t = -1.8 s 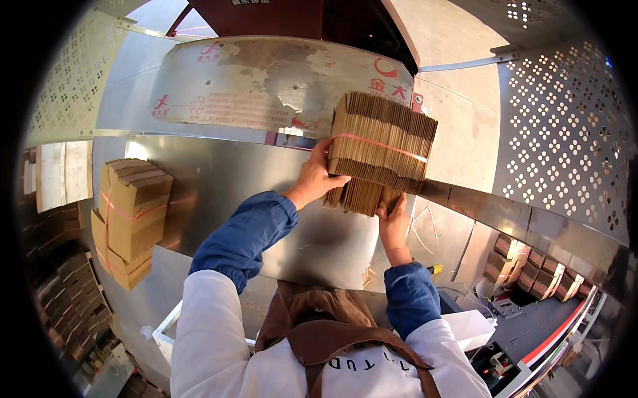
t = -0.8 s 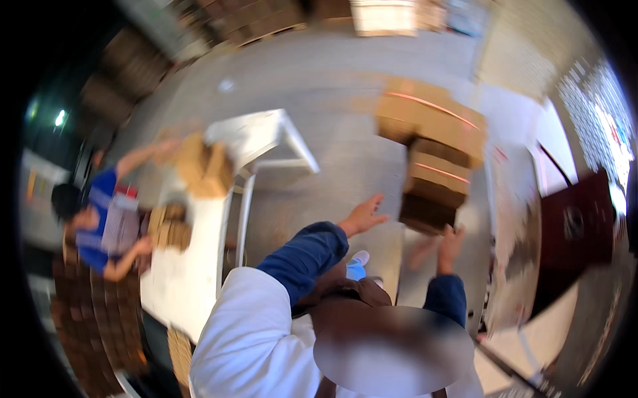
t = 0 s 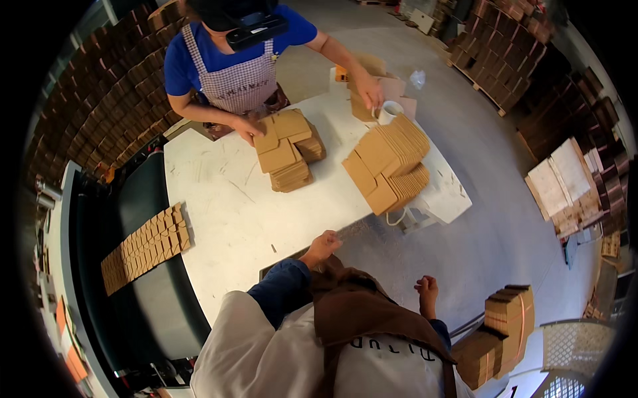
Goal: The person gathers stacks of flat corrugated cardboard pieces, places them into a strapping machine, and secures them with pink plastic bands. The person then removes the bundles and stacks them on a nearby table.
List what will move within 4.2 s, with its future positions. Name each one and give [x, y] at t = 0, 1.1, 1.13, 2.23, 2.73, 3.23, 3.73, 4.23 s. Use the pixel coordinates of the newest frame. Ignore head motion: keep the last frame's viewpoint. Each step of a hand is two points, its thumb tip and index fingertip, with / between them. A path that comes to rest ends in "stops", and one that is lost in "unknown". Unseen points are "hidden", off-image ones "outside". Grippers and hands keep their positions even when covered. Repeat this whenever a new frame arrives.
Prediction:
stack of flat cardboard pieces: [389, 164] [389, 164] [389, 164] [389, 164] [389, 164] [389, 164] [398, 155] [343, 185]
small stack of flat cardboard pieces: [288, 147] [288, 147] [288, 147] [288, 147] [288, 147] [288, 147] [348, 168] hidden
left hand: [340, 244]/[334, 235] [286, 227]/[277, 228] [281, 224]/[272, 224] [248, 196]/[248, 199] [230, 183]/[231, 184] [261, 187]/[246, 178] [333, 198]/[311, 192] [320, 207]/[304, 191]
right hand: [423, 279]/[422, 278] [429, 144]/[426, 141] [421, 142]/[417, 139] [363, 168]/[363, 163] [362, 161]/[362, 159] [323, 145]/[321, 156] [389, 146]/[387, 151] [396, 149]/[390, 155]

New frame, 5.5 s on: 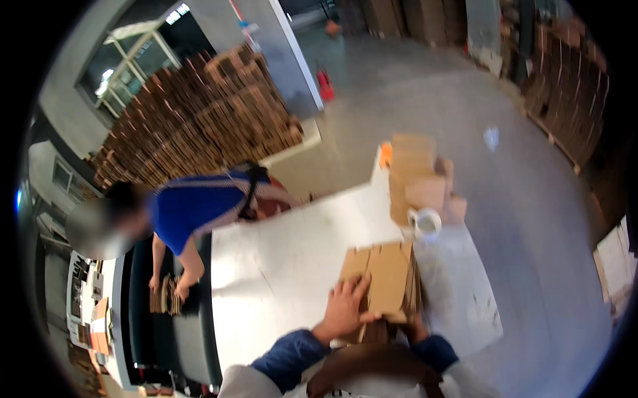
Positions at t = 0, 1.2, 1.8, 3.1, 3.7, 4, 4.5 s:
stack of flat cardboard pieces: [381, 284] [411, 288] [411, 283] [368, 294] [321, 307] [325, 301] [315, 295]
left hand: [378, 317]/[365, 278] [371, 339]/[375, 326] [375, 332]/[371, 307] [355, 315]/[348, 291] [306, 316]/[304, 291] [303, 326]/[306, 291] [296, 332]/[297, 289]
right hand: [406, 301]/[395, 303] [351, 201]/[342, 207] [361, 179]/[349, 184] [406, 315]/[412, 304] [372, 299]/[374, 294] [380, 301]/[383, 291] [372, 292]/[373, 285]

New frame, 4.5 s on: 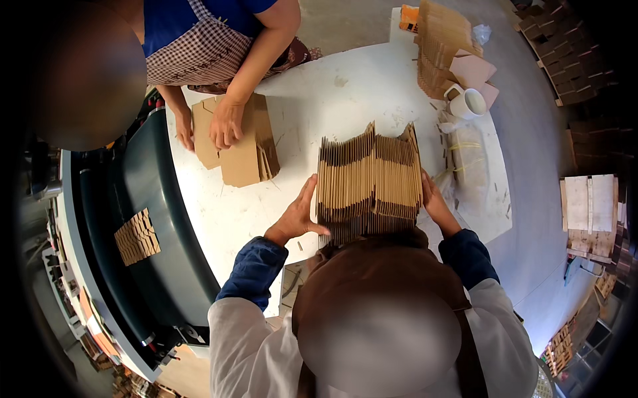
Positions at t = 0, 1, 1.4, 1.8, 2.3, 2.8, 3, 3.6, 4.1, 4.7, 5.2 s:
stack of flat cardboard pieces: [369, 184] [370, 198] [367, 195] [361, 179] [360, 182] [309, 340] [330, 379] [372, 392] [363, 387] [360, 386] [368, 395]
left hand: [330, 236]/[316, 174] [320, 198]/[332, 206] [342, 221]/[321, 200] [358, 220]/[313, 193] [360, 226]/[310, 204] [340, 346]/[317, 364] [353, 372]/[348, 384] [378, 380]/[386, 380] [372, 378]/[380, 379] [370, 377]/[380, 380] [378, 386]/[384, 386]
right hand: [423, 174]/[414, 163] [390, 139]/[388, 164] [399, 134]/[388, 150] [402, 147]/[391, 154] [403, 148]/[390, 150] [290, 317]/[293, 309] [304, 379]/[302, 372] outside [347, 388]/[340, 385] [344, 384]/[336, 386] [352, 390]/[347, 393]

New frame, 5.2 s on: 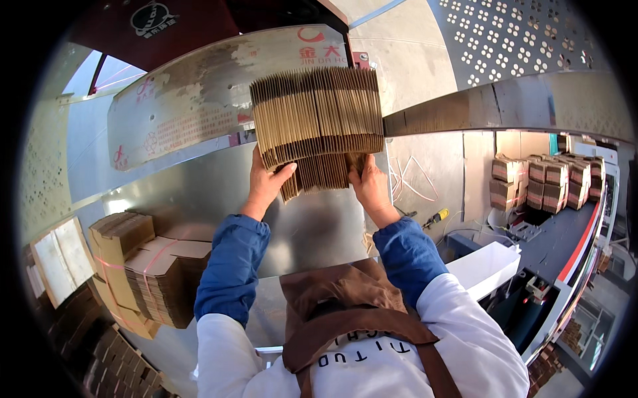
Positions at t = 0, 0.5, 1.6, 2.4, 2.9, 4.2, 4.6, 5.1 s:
stack of flat cardboard pieces: [318, 127] [317, 121] [324, 116] [326, 112] [328, 112] [320, 229] [294, 243] [321, 208]
left hand: [293, 169]/[279, 148] [294, 164]/[281, 144] [302, 158]/[276, 126] [304, 154]/[278, 125] [305, 154]/[279, 125] [282, 205]/[280, 197] [242, 253]/[256, 235] [281, 233]/[281, 215]
right hand: [354, 169]/[365, 159] [353, 165]/[366, 151] [357, 166]/[370, 150] [355, 167]/[368, 154] [354, 168]/[368, 160] [345, 192]/[344, 187] [344, 225]/[345, 194] [285, 252]/[280, 215]

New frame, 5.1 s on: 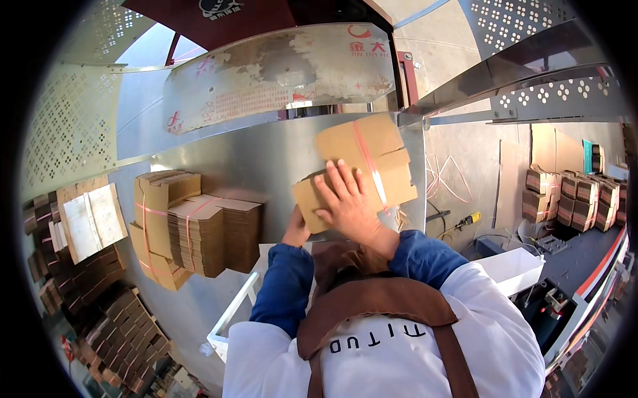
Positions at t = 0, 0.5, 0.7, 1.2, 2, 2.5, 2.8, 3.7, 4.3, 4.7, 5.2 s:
strapped bundle of flat cardboard pieces: [213, 234] [213, 234] [213, 234] [231, 211] [264, 168] [266, 170] [282, 167] [260, 109] [277, 99] [270, 100] [277, 97]
stack of flat cardboard pieces: [356, 171] [351, 166] [351, 166] [351, 166] [378, 152] [363, 155] [368, 158] [346, 109] [352, 97] stops
left hand: [318, 201]/[319, 186] [289, 219]/[291, 212] [221, 283]/[226, 277] [214, 239]/[225, 222] [230, 170]/[232, 164] [234, 172]/[233, 166] [247, 167]/[248, 161] [227, 130]/[235, 128] [243, 114]/[251, 114] [233, 106]/[251, 111] [237, 108]/[252, 110]
right hand: [320, 213]/[320, 177] [343, 193]/[345, 158] [240, 211]/[246, 182] [197, 202]/[206, 172] [413, 152]/[435, 141] [394, 163]/[413, 158] [400, 163]/[415, 164] [386, 129]/[396, 137] [377, 130]/[384, 114] [314, 112]/[311, 88] [318, 114]/[312, 94]

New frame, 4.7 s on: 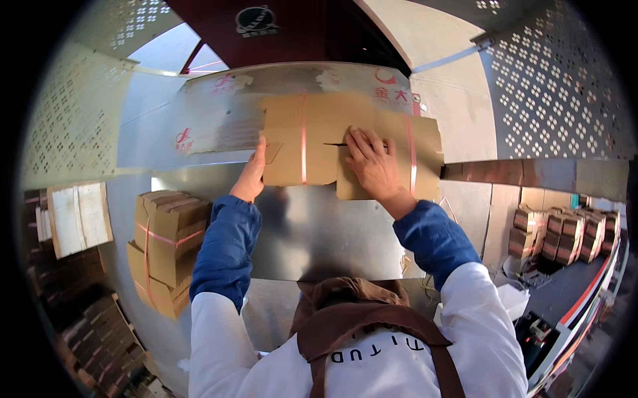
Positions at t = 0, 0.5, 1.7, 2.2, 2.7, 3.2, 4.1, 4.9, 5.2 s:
strapped bundle of flat cardboard pieces: [307, 139] [313, 137] [314, 136] [316, 138] [313, 131] [318, 243] [375, 239] stops
stack of flat cardboard pieces: [397, 157] [396, 157] [398, 156] [400, 150] [399, 153] [379, 191] [392, 164] stops
cross-strapped double cardboard bundle: [167, 249] [167, 249] [167, 249] [167, 249] [167, 249] [167, 249] [168, 243] [257, 200] [294, 188]
left hand: [265, 136]/[278, 142] [267, 138]/[279, 141] [268, 139]/[281, 140] [264, 131]/[273, 140] [320, 98]/[321, 115] [284, 205]/[291, 213] [162, 253]/[140, 236] [213, 227]/[226, 221] [252, 209]/[257, 202]
right hand: [350, 160]/[352, 135] [353, 162]/[351, 142] [351, 160]/[349, 141] [355, 169]/[354, 148] [354, 172]/[351, 151] [380, 236]/[395, 225] [305, 266]/[312, 241] [279, 220]/[292, 205] [341, 256]/[357, 228]

